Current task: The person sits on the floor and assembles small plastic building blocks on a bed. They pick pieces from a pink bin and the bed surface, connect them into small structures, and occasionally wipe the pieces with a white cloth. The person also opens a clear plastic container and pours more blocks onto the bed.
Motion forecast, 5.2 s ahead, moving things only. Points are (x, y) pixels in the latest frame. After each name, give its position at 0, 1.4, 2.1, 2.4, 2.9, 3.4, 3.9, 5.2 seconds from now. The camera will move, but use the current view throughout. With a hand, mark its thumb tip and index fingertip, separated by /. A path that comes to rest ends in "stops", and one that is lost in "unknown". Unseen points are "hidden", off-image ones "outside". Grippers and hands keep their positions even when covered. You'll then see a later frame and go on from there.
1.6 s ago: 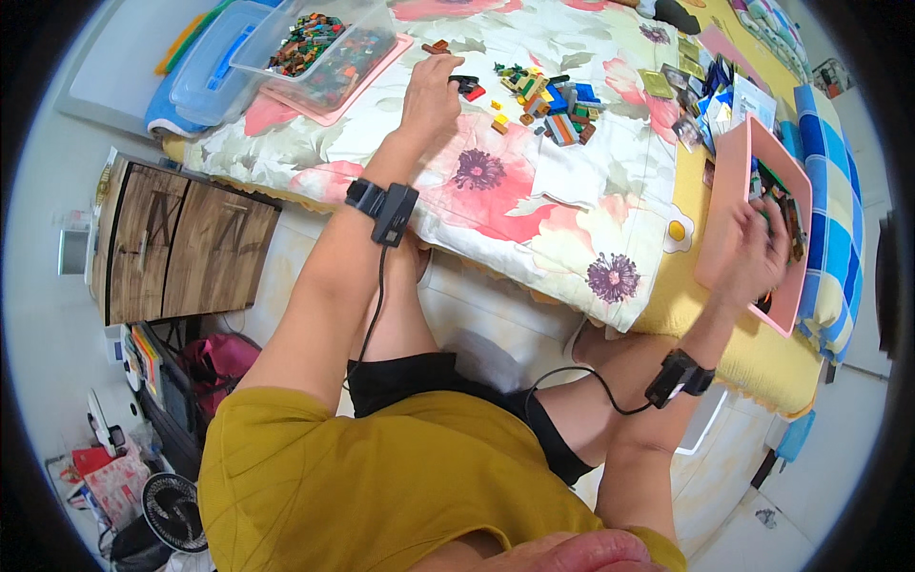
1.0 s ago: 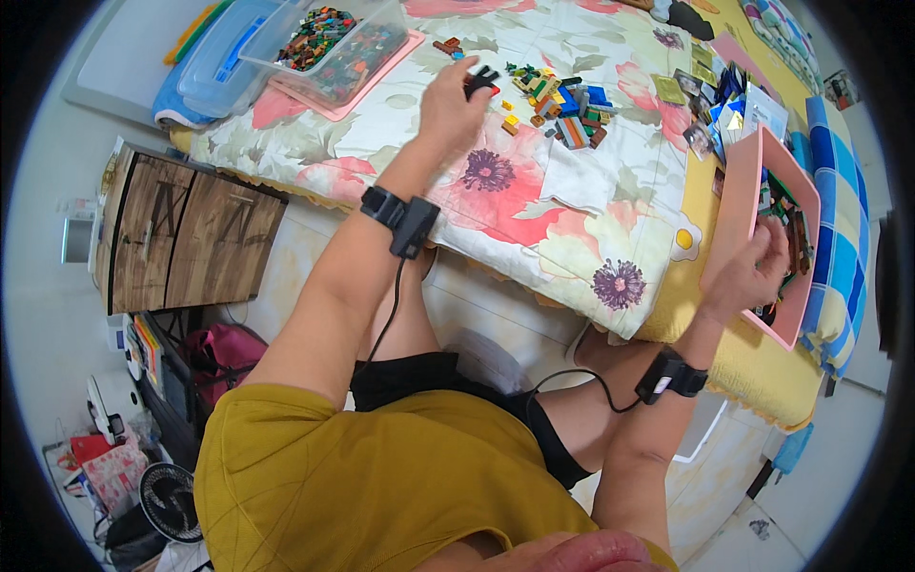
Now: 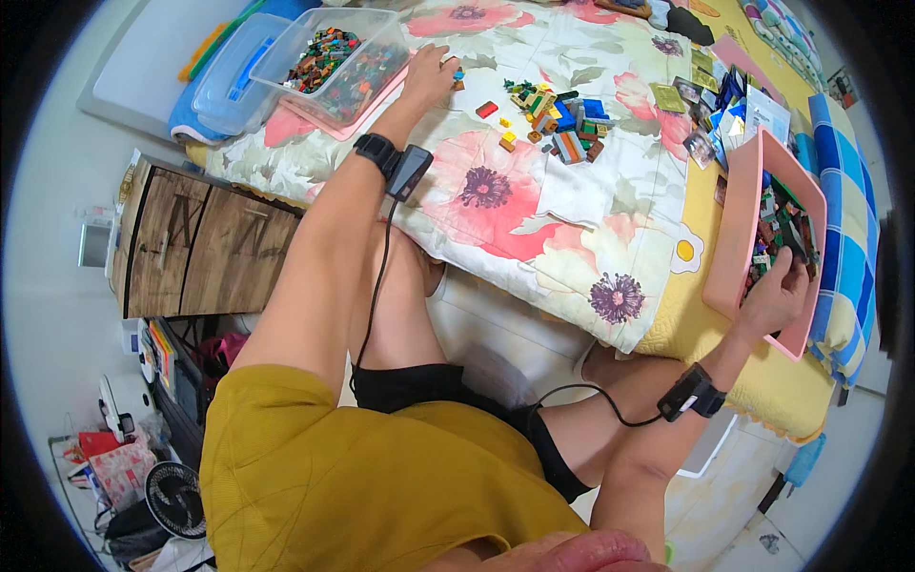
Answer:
small light blue block piece: (459, 76) hidden (576, 192) (580, 215) hidden hidden hidden hidden
long brown block piece: hidden (480, 144) (470, 144) (470, 144) (476, 140) (481, 134) (562, 231) hidden
left hand: (462, 60)/(448, 49) (474, 129)/(478, 121) (563, 192)/(565, 180) (572, 222)/(575, 201) (487, 152)/(475, 142) (496, 146)/(486, 134) (579, 251)/(578, 221) (547, 149)/(547, 135)
right hand: (785, 248)/(788, 249) (790, 253)/(792, 249) (620, 211)/(622, 195) (588, 220)/(585, 209) (786, 251)/(794, 255) (713, 221)/(722, 210) (592, 216)/(565, 220) (801, 272)/(814, 259)

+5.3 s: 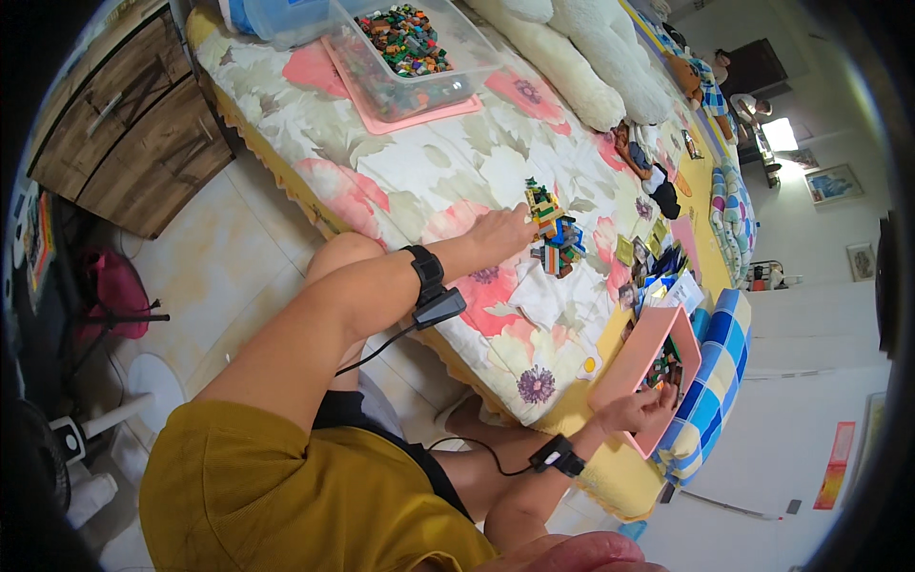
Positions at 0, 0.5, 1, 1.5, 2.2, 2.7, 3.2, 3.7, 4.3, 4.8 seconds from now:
small yellow and brown block: hidden (563, 282) (601, 325) (634, 366) hidden hidden hidden hidden hidden hidden
green leafy block piece: (535, 187) (535, 187) (535, 187) (535, 187) (535, 187) (537, 186) (530, 192) (511, 205) (567, 202) (558, 223)
left hand: (525, 240)/(525, 230) (563, 290)/(557, 278) (566, 318)/(547, 298) (528, 171)/(530, 166) (489, 154)/(492, 159) (496, 158)/(501, 166) (503, 160)/(506, 163) (504, 159)/(507, 163) (535, 177)/(534, 182) (558, 212)/(554, 220)
right hand: (658, 392)/(672, 384) (573, 279)/(553, 259) (558, 277)/(547, 262) (655, 342)/(651, 340) (703, 317)/(699, 316) (526, 184)/(546, 173) (525, 191)/(540, 197) (504, 206)/(517, 209) (584, 198)/(573, 194) (573, 227)/(566, 217)

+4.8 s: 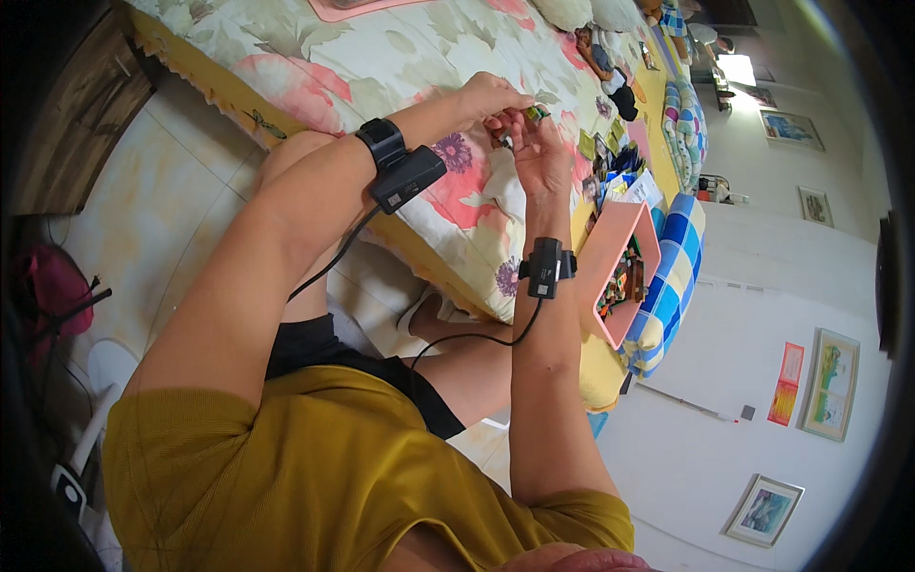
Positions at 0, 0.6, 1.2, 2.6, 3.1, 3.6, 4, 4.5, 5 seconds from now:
white cloth: (502, 183) (502, 183) (502, 183) (524, 162) (454, 34) (453, 44) (452, 53) (450, 65) (450, 65)
green leafy block piece: (535, 113) (527, 129) (752, 321) hidden hidden hidden hidden hidden hidden
black bar with tan ends: hidden hidden hidden hidden (479, 97) (479, 97) (479, 97) (477, 93) (502, 79)
left hand: (532, 102)/(525, 110) (526, 122)/(534, 117) (480, 62)/(483, 69) (512, 128)/(508, 130) (448, 38)/(439, 24) (478, 72)/(466, 61) (479, 49)/(489, 35) (475, 94)/(469, 83) (495, 77)/(492, 84)
right hand: (546, 118)/(537, 108) (536, 139)/(534, 130) (750, 318)/(747, 314) (541, 161)/(544, 159) (638, 267)/(646, 268) (581, 192)/(590, 182) (498, 172)/(505, 152) (543, 172)/(547, 159) (639, 250)/(652, 248)

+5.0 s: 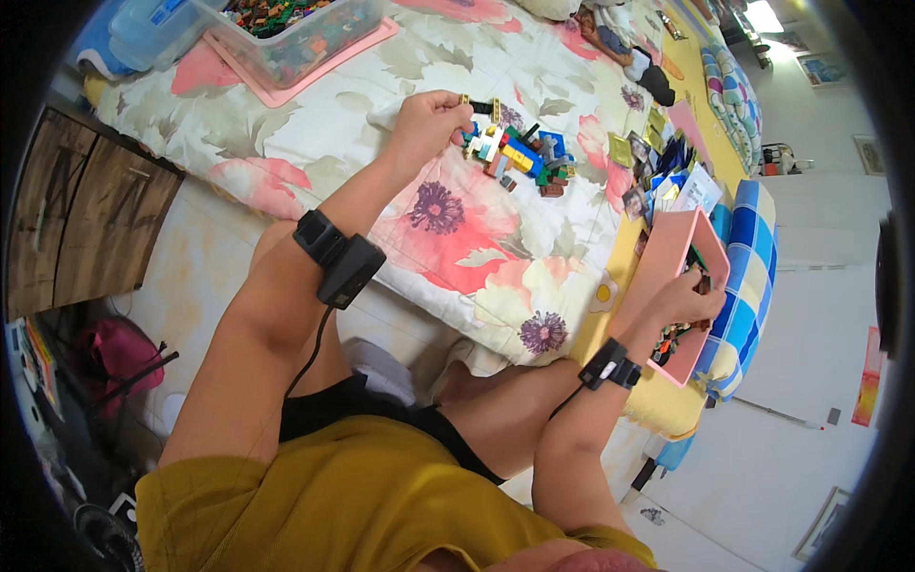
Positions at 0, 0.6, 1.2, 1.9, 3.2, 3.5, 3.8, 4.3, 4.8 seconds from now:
black bar with tan ends: (480, 106) (534, 181) (525, 187) hidden hidden hidden hidden hidden hidden
green and tan block assembly: (489, 143) (489, 143) (489, 143) (489, 143) (489, 143) (489, 143) (489, 148) (527, 192) (726, 294)
small teal block piece: hidden (467, 140) (467, 140) (467, 140) (547, 199) hidden hidden hidden hidden
left hand: (471, 107)/(473, 113) (523, 178)/(519, 183) (519, 192)/(515, 190) (475, 127)/(476, 114) (520, 188)/(517, 196) (477, 139)/(469, 127) (482, 162)/(467, 139) (512, 206)/(509, 187) (479, 141)/(495, 120)
right hand: (697, 271)/(713, 265) (544, 196)/(539, 187) (533, 201)/(528, 195) (695, 250)/(691, 247) (554, 203)/(554, 191) (708, 286)/(709, 284) (698, 266)/(705, 264) (540, 203)/(540, 191) (719, 297)/(724, 294)

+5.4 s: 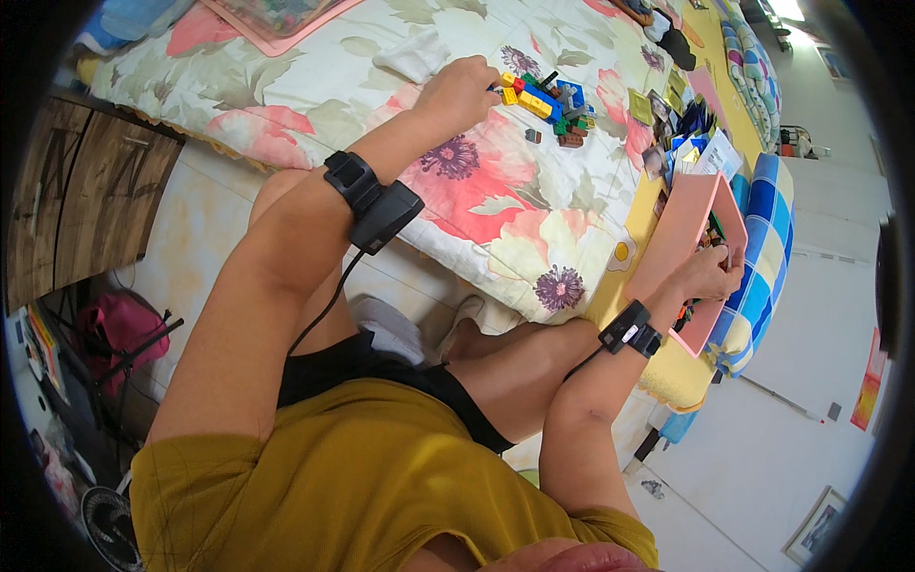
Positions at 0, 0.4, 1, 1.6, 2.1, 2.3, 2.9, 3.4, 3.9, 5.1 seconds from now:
small blue block: (493, 87) (504, 96) (539, 179) hidden hidden hidden hidden hidden hidden hidden
yellow and blue block assembly: (538, 102) (538, 102) (538, 102) (538, 102) (538, 102) (538, 102) (538, 102) (537, 103) (567, 124) (717, 263)
small gray block: (533, 136) (533, 136) (533, 139) (533, 141) (537, 144) (544, 156) hidden hidden hidden hidden
left hand: (494, 95)/(494, 85) (516, 103)/(512, 98) (559, 190)/(571, 156) (527, 169)/(539, 156) (532, 149)/(549, 130) (535, 151)/(548, 126) (509, 95)/(529, 64) (509, 90)/(519, 67) (530, 122)/(534, 120) (515, 137)/(532, 116)
right hand: (726, 251)/(734, 247) (635, 162)/(647, 152) (570, 142)/(535, 143) (717, 265)/(718, 258) (658, 185)/(663, 170) (550, 166)/(551, 145) (726, 261)/(729, 261) (718, 245)/(725, 245) (559, 153)/(595, 126) (713, 260)/(719, 278)

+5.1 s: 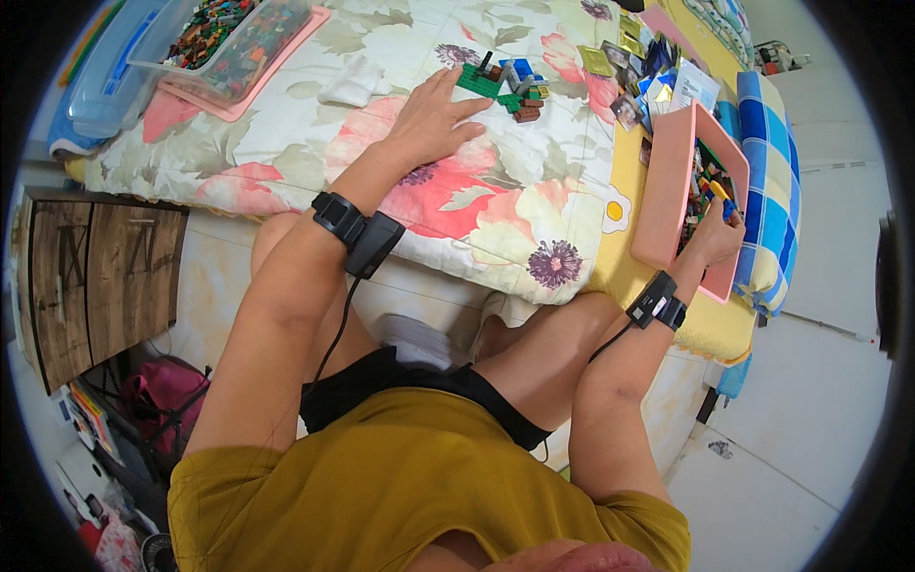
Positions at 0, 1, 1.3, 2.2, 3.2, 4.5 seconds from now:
yellow and blue block assembly: (722, 197) (709, 218) stops
green plate with black post: (482, 80) (482, 80) (499, 94) (634, 86) hidden hidden
small brown block: (526, 114) (526, 114) (526, 114) (526, 114) (546, 125) hidden
left hand: (477, 128)/(487, 103) (475, 128)/(483, 92) (482, 138)/(486, 95) (477, 121)/(484, 103) (476, 157)/(486, 133) (479, 153)/(489, 132)
right hand: (717, 195)/(730, 213) (607, 106)/(620, 87) (519, 109)/(527, 71) (653, 116)/(654, 116) (556, 131)/(554, 119) (677, 158)/(686, 143)

